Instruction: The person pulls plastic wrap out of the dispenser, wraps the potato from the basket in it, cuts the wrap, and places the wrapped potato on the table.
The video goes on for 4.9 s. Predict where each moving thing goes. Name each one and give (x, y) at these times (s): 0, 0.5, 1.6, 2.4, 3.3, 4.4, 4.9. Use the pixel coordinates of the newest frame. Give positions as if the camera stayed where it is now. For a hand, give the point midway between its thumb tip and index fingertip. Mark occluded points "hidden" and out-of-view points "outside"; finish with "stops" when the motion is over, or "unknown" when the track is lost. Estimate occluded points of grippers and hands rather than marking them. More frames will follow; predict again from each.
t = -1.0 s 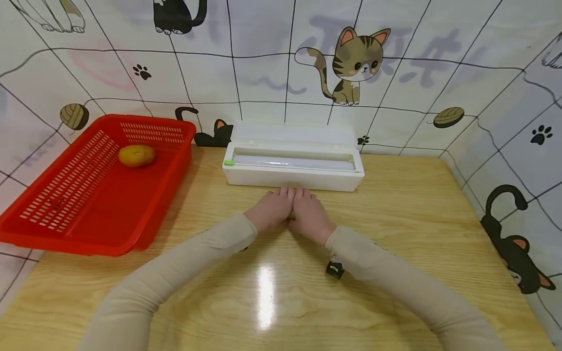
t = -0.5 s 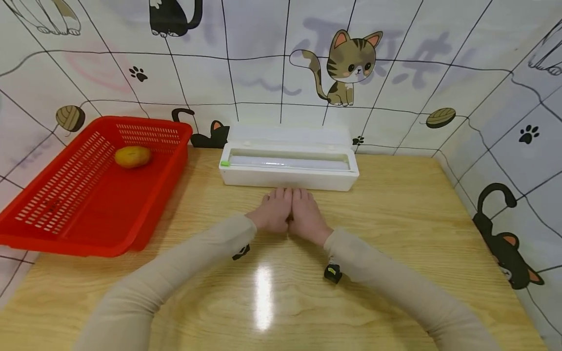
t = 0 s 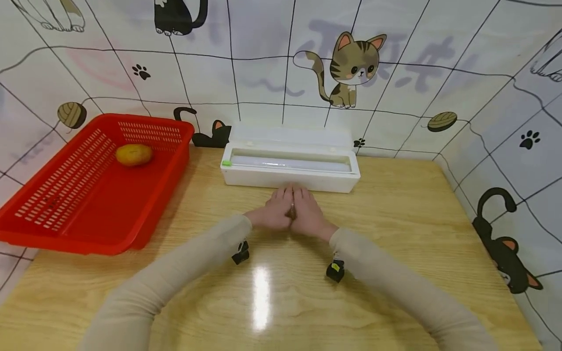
plastic-wrapped potato: (292, 212) (289, 207) (292, 213) (293, 211) (294, 208) (300, 209) (302, 206)
left hand: (294, 200) (289, 202) (293, 203) (291, 200) (293, 208) (299, 214) (297, 211)
right hand: (291, 203) (292, 201) (297, 199) (299, 205) (298, 198) (301, 211) (307, 205)

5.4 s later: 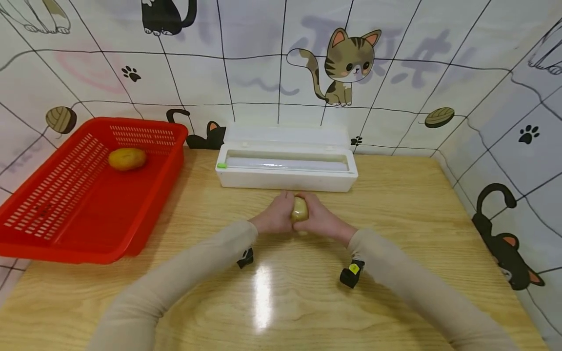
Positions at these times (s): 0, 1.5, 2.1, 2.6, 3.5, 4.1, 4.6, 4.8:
plastic-wrapped potato: (299, 210) (296, 212) (298, 213) (316, 206) hidden hidden (424, 194) (424, 194)
left hand: (301, 216) (296, 216) (298, 216) (307, 203) (272, 204) (242, 168) stops
right hand: (298, 210) (296, 216) (303, 215) (315, 203) (424, 187) unknown

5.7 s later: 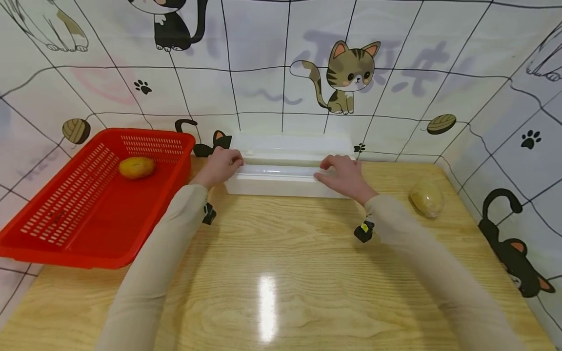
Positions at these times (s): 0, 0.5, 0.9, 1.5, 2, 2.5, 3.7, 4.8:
clear plastic wrap sheet: (279, 171) (286, 166) (289, 164) (289, 160) (290, 154) (290, 146) (291, 126) (293, 109)
left hand: (245, 164) (245, 162) (245, 159) (241, 149) (240, 135) (238, 120) (229, 76) (223, 30)
right hand: (323, 171) (335, 169) (342, 166) (344, 154) (348, 142) (352, 127) (358, 81) (374, 33)

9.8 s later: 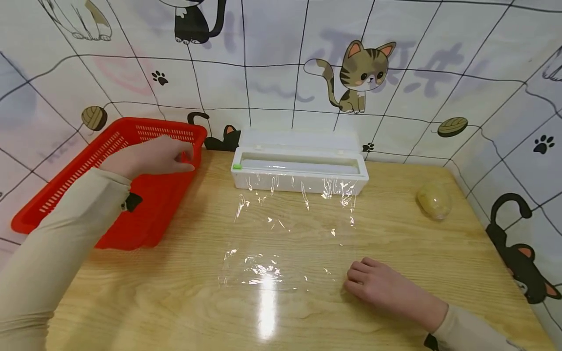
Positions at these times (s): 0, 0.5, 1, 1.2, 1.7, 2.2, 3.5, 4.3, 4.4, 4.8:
yellow potato: (150, 157) (149, 158) (155, 158) (157, 158) (154, 165) (160, 149) (282, 222) (302, 242) stops
left hand: (196, 168) (171, 154) (165, 160) (164, 160) (169, 163) (168, 152) (292, 228) (313, 246) stops

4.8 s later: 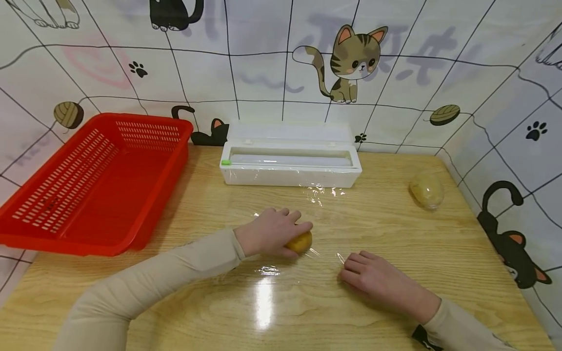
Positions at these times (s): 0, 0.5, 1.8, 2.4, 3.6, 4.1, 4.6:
clear plastic wrap sheet: (286, 226) (286, 226) (288, 216) stops
left hand: (306, 244) (283, 250) (238, 248) (235, 240) stops
right hand: (347, 280) (349, 273) (348, 244) (343, 233) (347, 238) (343, 244) (347, 239)

